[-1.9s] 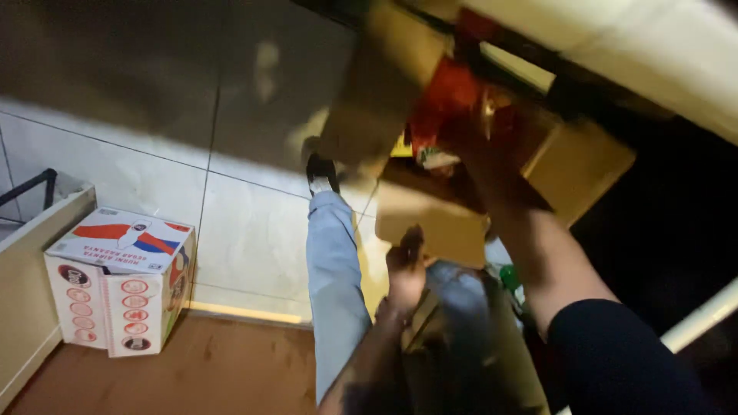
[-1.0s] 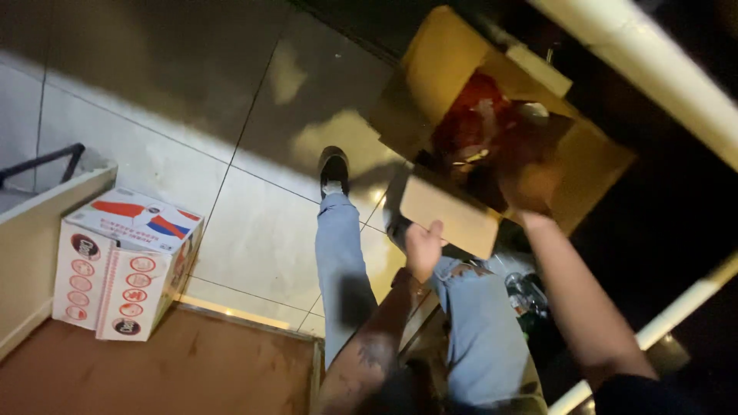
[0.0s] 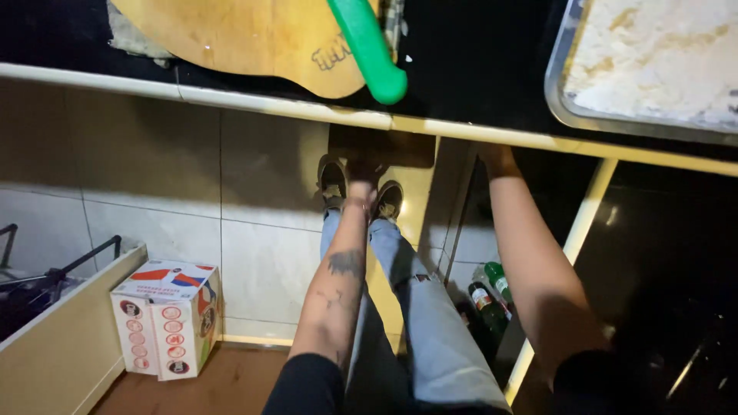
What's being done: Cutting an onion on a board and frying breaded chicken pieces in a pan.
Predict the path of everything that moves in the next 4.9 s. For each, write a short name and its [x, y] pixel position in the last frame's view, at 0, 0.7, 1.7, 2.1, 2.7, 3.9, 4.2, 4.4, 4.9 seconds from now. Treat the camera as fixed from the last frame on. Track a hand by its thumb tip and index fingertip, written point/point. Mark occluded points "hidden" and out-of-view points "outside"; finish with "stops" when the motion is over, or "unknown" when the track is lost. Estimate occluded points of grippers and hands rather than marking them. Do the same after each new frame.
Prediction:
open brown cardboard box: [398, 156] [436, 142] stops
left hand: [376, 168]/[371, 167] [311, 235]/[304, 245] outside outside outside [386, 347]/[375, 346] [399, 325]/[392, 321] [409, 314]/[406, 309] [400, 315]/[395, 312]
right hand: [479, 123]/[491, 116] [587, 352]/[582, 337] [704, 388]/[691, 374] [510, 395]/[503, 385] outside outside outside outside outside

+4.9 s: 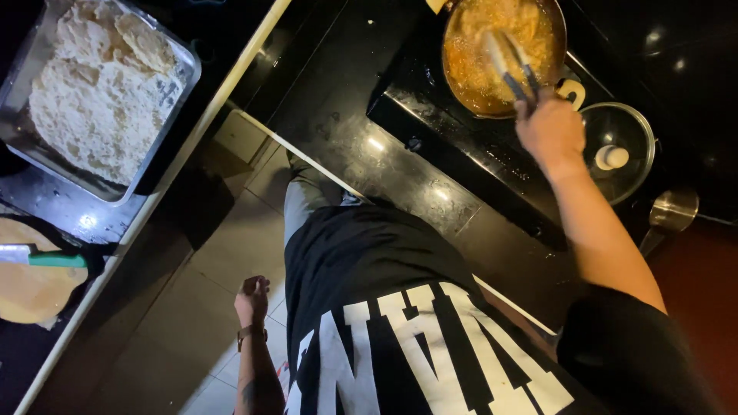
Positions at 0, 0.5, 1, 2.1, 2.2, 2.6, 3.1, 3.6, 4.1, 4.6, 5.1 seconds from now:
metal tongs with cream tips: [514, 69] [479, 99] [512, 103] [522, 86] [519, 83] [528, 67] [550, 74] [528, 102] [535, 73] [562, 89] [625, 111]
fried chicken piece: hidden hidden hidden hidden hidden hidden hidden hidden [542, 12] outside outside
left hand: [261, 280]/[264, 280] [267, 279]/[269, 280] [275, 288]/[277, 288] [269, 284]/[271, 284] [268, 283]/[271, 283] [266, 275]/[269, 277] [257, 218]/[256, 211] outside outside [363, 57]/[357, 60] [444, 46]/[433, 51]
right hand: [516, 108]/[537, 107] [480, 129]/[503, 126] [519, 119]/[519, 123] [537, 118]/[555, 101] [537, 111]/[553, 90] [542, 99]/[555, 93] [555, 117]/[569, 108] [525, 149]/[543, 142] [511, 117]/[529, 119] [525, 128]/[553, 125] [577, 152]/[610, 159]

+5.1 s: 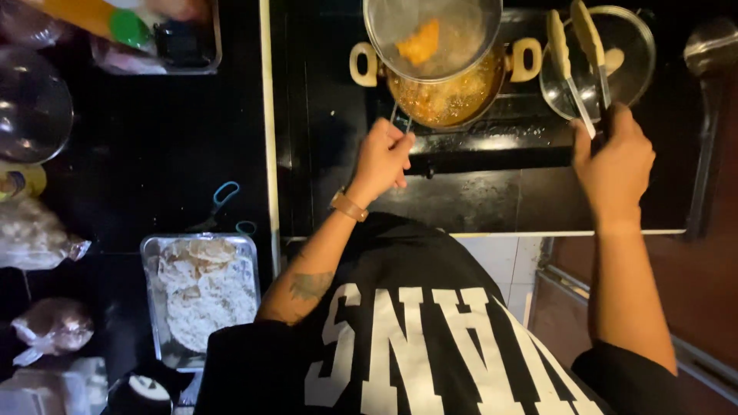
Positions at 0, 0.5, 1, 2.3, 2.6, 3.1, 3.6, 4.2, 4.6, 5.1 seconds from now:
metal tongs with cream tips: [585, 75] [448, 121] [481, 117] [504, 83] [507, 86] [516, 100] [546, 75] [524, 74] [516, 78] [478, 78]
wire mesh strainer: [432, 23] [430, 21] [403, 21] [449, 18] [436, 19] [431, 24] [421, 43] [449, 40] [453, 11] [466, 7]
fried chicken piece: [420, 43] [416, 27] [391, 33] [430, 15] [420, 17] [412, 23] [406, 63] [432, 63] [435, 11] [446, 11]
fried chicken piece: hidden hidden hidden hidden hidden hidden [417, 32] [451, 38] [456, 29] [464, 14]
fried chicken piece: hidden hidden hidden hidden hidden hidden [489, 18] [432, 43] [431, 33] [429, 16]
left hand: [408, 138]/[402, 142] [397, 135]/[390, 139] [386, 134]/[379, 139] [418, 123]/[405, 131] [410, 126]/[397, 134] [401, 129]/[390, 135] [402, 147]/[396, 149] [418, 150]/[408, 155] [412, 129]/[398, 137] [417, 134]/[403, 141]
right hand: [569, 128]/[601, 117] [475, 144]/[493, 136] [504, 136]/[504, 139] [540, 104]/[538, 95] [528, 112]/[537, 101] [531, 126]/[539, 129] [551, 117]/[573, 113] [544, 117]/[570, 122] [530, 115]/[553, 103] [495, 76]/[499, 84]

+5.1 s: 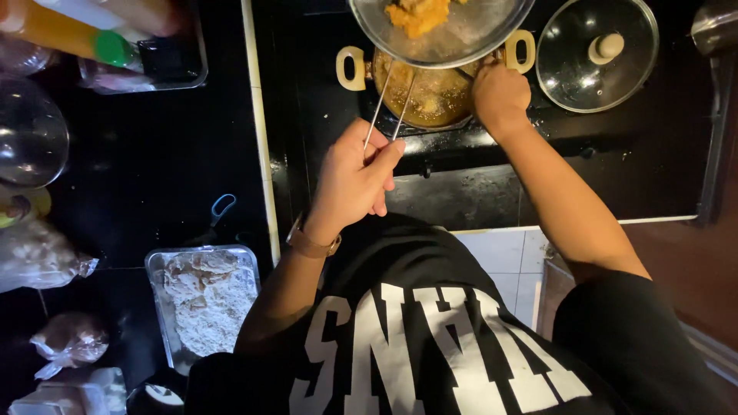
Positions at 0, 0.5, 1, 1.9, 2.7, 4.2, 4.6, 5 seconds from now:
metal tongs with cream tips: [470, 71] [492, 73] [517, 76] [557, 63] [453, 101] [476, 72] [507, 69] [556, 49]
wire mesh strainer: [441, 14] [431, 9] [399, 12] [438, 26] [430, 31] [431, 8] [409, 13] [403, 26]
fried chicken piece: [420, 20] [407, 29] [385, 31] [417, 38] [408, 32] [410, 29] [393, 34] [391, 52]
fried chicken piece: [443, 17] outside [415, 5] hidden hidden hidden hidden hidden
fried chicken piece: [407, 20] outside [376, 7] hidden hidden [400, 3] [382, 9] [383, 30]
left hand: [399, 147]/[386, 154] [390, 154]/[379, 161] [378, 140]/[372, 143] [402, 145]/[390, 150] [388, 144]/[382, 145] [390, 142]/[379, 148] [385, 139]/[376, 143] [393, 146]/[384, 148]
right hand: [488, 69]/[493, 77] [496, 64]/[501, 68] [531, 108]/[536, 108] [575, 107]/[606, 96] [477, 125]/[491, 110] [487, 81]/[494, 63] [521, 87]/[526, 92] [574, 97]/[579, 84]

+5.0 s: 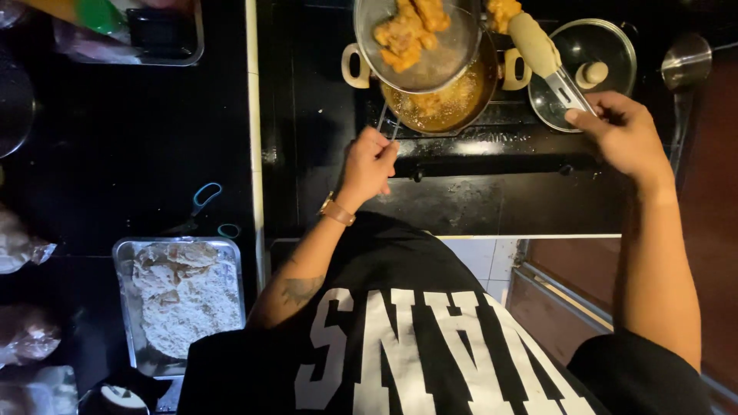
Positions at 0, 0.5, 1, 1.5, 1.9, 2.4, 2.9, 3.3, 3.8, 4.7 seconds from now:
metal tongs with cream tips: [556, 71] [510, 85] [477, 117] [462, 113] [484, 110] [480, 108] [456, 118] [457, 110] [500, 73] [494, 88]
wire mesh strainer: [417, 32] [455, 48] [459, 37] [444, 35] [447, 40] [445, 39] [437, 37] [439, 36] [437, 22] [408, 18]
fried chicken piece: [402, 56] [432, 71] [436, 34] [422, 43] [426, 43] [423, 45] [417, 42] [420, 42] [420, 32] [392, 38]
fried chicken piece: [397, 33] [436, 50] hidden hidden hidden hidden hidden hidden [416, 12] [388, 13]
fried chicken piece: [502, 14] [465, 19] hidden hidden hidden hidden hidden hidden hidden hidden
left hand: [396, 149]/[386, 151] [416, 164]/[406, 168] [407, 138]/[400, 139] [398, 148]/[391, 148] [400, 145]/[394, 146] [398, 146]/[392, 146] [394, 146]/[389, 146] [395, 145]/[390, 146] [397, 142]/[386, 148] [376, 141]/[369, 143]
right hand: [569, 117]/[574, 106] [541, 129]/[570, 118] [507, 164]/[522, 135] [481, 137]/[493, 130] [498, 141]/[515, 137] [490, 131]/[498, 133] [472, 152]/[485, 144] [490, 143]/[490, 120] [520, 94]/[523, 74] [508, 115]/[518, 115]

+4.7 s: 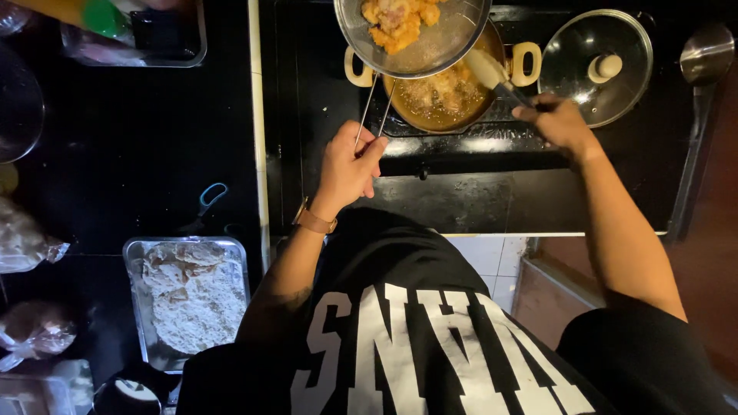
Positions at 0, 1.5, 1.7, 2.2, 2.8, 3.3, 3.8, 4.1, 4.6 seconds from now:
metal tongs with cream tips: [504, 85] [490, 92] [545, 68] [466, 94] [442, 92] [460, 95] [430, 95] [453, 106] [480, 103]
wire mesh strainer: [412, 17] [425, 38] [422, 30] [448, 18] [454, 15] [442, 19] [451, 20] [429, 24] [430, 29]
fried chicken piece: [395, 38] [407, 71] [402, 64] [422, 20] [426, 27] [416, 24] [424, 31] [406, 28] [407, 36]
fried chicken piece: [391, 13] [403, 49] [401, 40] [410, 28] [424, 8] [423, 10] [421, 13] hidden hidden
fried chicken piece: hidden [439, 43] [436, 50] [473, 13] [473, 12] [465, 14] [469, 18] [453, 17] [452, 24]
left hand: [380, 143]/[373, 145] [400, 159]/[390, 164] [400, 155]/[389, 159] [402, 141]/[394, 140] [405, 149]/[398, 149] [398, 144]/[393, 144] [401, 149]/[396, 149] [390, 144]/[385, 144] [391, 148]/[386, 148]
right hand: [517, 113]/[528, 112] [509, 132]/[536, 120] [549, 118]/[581, 116] [488, 133]/[501, 111] [464, 115]/[470, 104] [471, 126]/[483, 123] [447, 116]/[453, 126] [464, 132]/[471, 139] [495, 147]/[517, 130]

